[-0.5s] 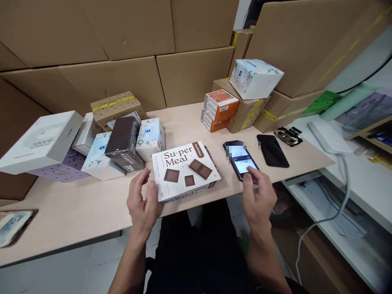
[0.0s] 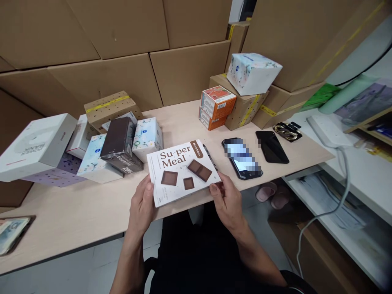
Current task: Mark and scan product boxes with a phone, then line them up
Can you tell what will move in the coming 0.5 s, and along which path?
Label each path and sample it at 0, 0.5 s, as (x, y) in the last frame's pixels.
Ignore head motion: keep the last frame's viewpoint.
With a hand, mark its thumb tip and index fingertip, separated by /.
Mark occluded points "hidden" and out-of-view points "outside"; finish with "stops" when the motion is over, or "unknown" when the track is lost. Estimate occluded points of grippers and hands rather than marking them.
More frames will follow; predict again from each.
white Su-per Meal chocolate box: (183, 171) (170, 164)
left hand: (150, 184)/(155, 172) (155, 187)/(121, 158)
right hand: (211, 184)/(212, 173) (213, 180)/(211, 165)

